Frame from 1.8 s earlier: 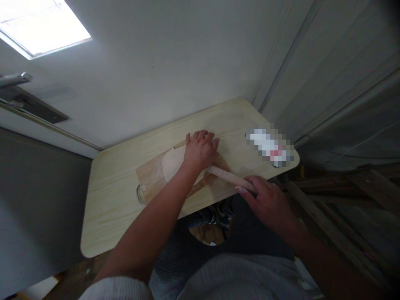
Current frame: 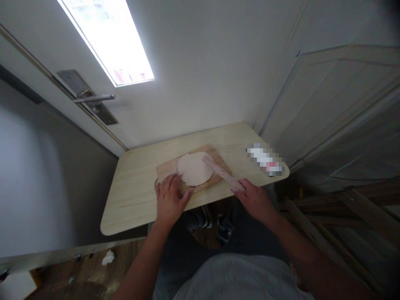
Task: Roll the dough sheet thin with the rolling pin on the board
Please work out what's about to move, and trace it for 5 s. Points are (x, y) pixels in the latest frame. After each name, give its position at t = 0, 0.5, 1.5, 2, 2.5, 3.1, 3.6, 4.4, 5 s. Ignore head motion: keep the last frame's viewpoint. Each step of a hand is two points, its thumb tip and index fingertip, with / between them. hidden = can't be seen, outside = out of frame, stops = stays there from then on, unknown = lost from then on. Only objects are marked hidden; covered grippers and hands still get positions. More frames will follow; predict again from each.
wooden rolling pin: (223, 173) (214, 178) (209, 184) (209, 186) (211, 184) (216, 181) (214, 183) (204, 187) (208, 181)
round dough sheet: (196, 168) (196, 169) (183, 177) stops
wooden cutting board with metal handle: (194, 172) (193, 176) (180, 181) stops
left hand: (189, 190)/(181, 178) (156, 191)/(154, 183) (198, 157)/(199, 155) (205, 162)/(208, 159) (207, 159)/(208, 161) (213, 152)/(208, 158) (210, 154)/(208, 156) (202, 160)/(204, 158) (207, 150)/(205, 155)
right hand: (234, 189)/(235, 188) (225, 191)/(226, 190) (221, 196)/(221, 195) (219, 198)/(221, 196) (220, 196)/(223, 194) (227, 188)/(233, 193) (225, 193)/(229, 199) (212, 197)/(216, 198) (217, 191)/(221, 193)

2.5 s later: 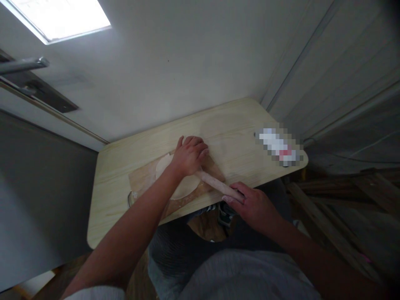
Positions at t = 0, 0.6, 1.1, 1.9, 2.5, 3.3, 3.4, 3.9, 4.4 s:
wooden rolling pin: (213, 182) (220, 177) (217, 181) (205, 186) (210, 178) (212, 174) (211, 174) (210, 176) (212, 173)
left hand: (207, 151)/(208, 151) (215, 141)/(208, 147) (211, 144)/(208, 146) (201, 152)/(203, 149) (206, 139)/(204, 145) (208, 130)/(202, 140) (205, 131)/(200, 140) (202, 151)/(205, 145) (205, 148)/(207, 146)
right hand: (226, 197)/(228, 193) (235, 187)/(240, 189) (232, 194)/(237, 198) (217, 199)/(220, 198) (222, 192)/(226, 191) (225, 186)/(230, 188) (225, 187)/(230, 189) (225, 189)/(230, 190) (228, 186)/(233, 189)

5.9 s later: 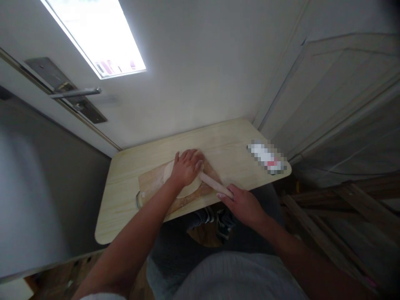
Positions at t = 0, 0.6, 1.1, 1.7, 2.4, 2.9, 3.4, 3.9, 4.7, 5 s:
wooden rolling pin: (209, 181) (201, 193) (208, 189) (212, 183) (208, 186) (209, 185) (213, 179) (217, 176) (211, 188) (214, 187)
left hand: (201, 162)/(203, 156) (196, 166)/(200, 160) (207, 159)/(208, 154) (211, 148)/(209, 149) (200, 164)/(200, 159) (203, 164)/(204, 159) (209, 156)/(210, 151) (213, 148)/(211, 146) (203, 167)/(203, 159) (206, 164)/(206, 158)
right hand: (220, 195)/(227, 199) (210, 211)/(217, 212) (215, 205)/(222, 209) (221, 198)/(228, 206) (221, 198)/(228, 204) (221, 198)/(228, 204) (226, 189)/(233, 197) (230, 184)/(237, 192) (226, 203)/(233, 208) (227, 200)/(234, 207)

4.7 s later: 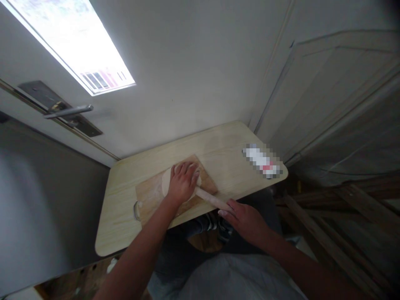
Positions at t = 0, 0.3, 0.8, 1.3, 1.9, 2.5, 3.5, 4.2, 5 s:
wooden rolling pin: (206, 196) (209, 195) (210, 190) (216, 187) (214, 186) (207, 200) (211, 194) (213, 192) (215, 185)
left hand: (197, 175)/(198, 167) (200, 171)/(201, 165) (203, 166)/(205, 160) (209, 160)/(209, 154) (207, 156)/(206, 154) (201, 171)/(202, 164) (205, 157)/(203, 159) (208, 152)/(206, 155) (179, 196)/(171, 187)
right hand: (221, 211)/(229, 216) (222, 208)/(229, 214) (225, 202)/(232, 209) (228, 197)/(231, 200) (226, 198)/(231, 203) (219, 218)/(224, 217) (221, 212)/(227, 212) (221, 208)/(227, 210) (227, 201)/(229, 199)

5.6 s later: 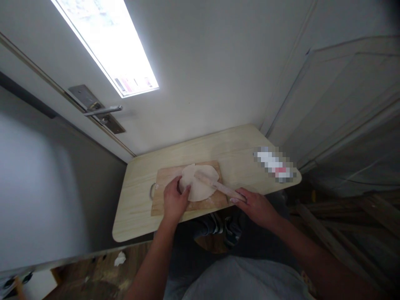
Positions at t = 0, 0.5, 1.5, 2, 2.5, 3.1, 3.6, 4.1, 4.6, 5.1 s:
wooden rolling pin: (220, 187) (221, 185) (223, 185) (225, 184) (233, 182) (229, 182) (215, 186) (216, 182) (217, 177) (217, 172)
round dough sheet: (199, 182) (197, 185) (186, 188) (178, 179) (191, 186) stops
left hand: (187, 186)/(182, 177) (181, 186)/(179, 176) (174, 185)/(168, 183) (169, 174)/(169, 173) (208, 188)/(209, 180) (188, 195)/(178, 184) (183, 193)/(180, 189) (201, 165)/(201, 160) (204, 157)/(204, 157) (205, 149)/(202, 151)
right hand: (233, 199)/(235, 199) (234, 199)/(235, 198) (235, 198)/(236, 199) (238, 199)/(239, 201) (245, 196)/(245, 198) (240, 197)/(240, 197) (231, 193)/(230, 188) (231, 177)/(233, 178) (233, 167)/(235, 170) (235, 159)/(237, 165)

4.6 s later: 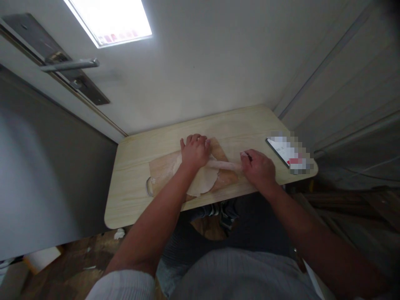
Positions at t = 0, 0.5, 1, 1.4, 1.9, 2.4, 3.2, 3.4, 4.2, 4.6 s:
wooden rolling pin: (222, 165) (222, 159) (222, 159) (223, 170) (203, 156) (202, 160) (194, 154) (195, 156) (199, 165) (198, 166)
left hand: (209, 141)/(207, 141) (211, 131)/(206, 134) (211, 135)/(207, 136) (209, 156)/(206, 148) (184, 152)/(181, 145) (187, 153)/(184, 148) (179, 148)/(178, 148) (180, 151)/(178, 150) (185, 164)/(181, 157) (183, 162)/(181, 153)
right hand: (243, 154)/(243, 158) (245, 145)/(245, 152) (244, 149)/(244, 155) (242, 168)/(243, 173) (217, 158)/(225, 157) (208, 148)/(216, 149) (197, 142)/(198, 135) (200, 144)/(199, 137) (205, 152)/(207, 143) (205, 155)/(207, 145)

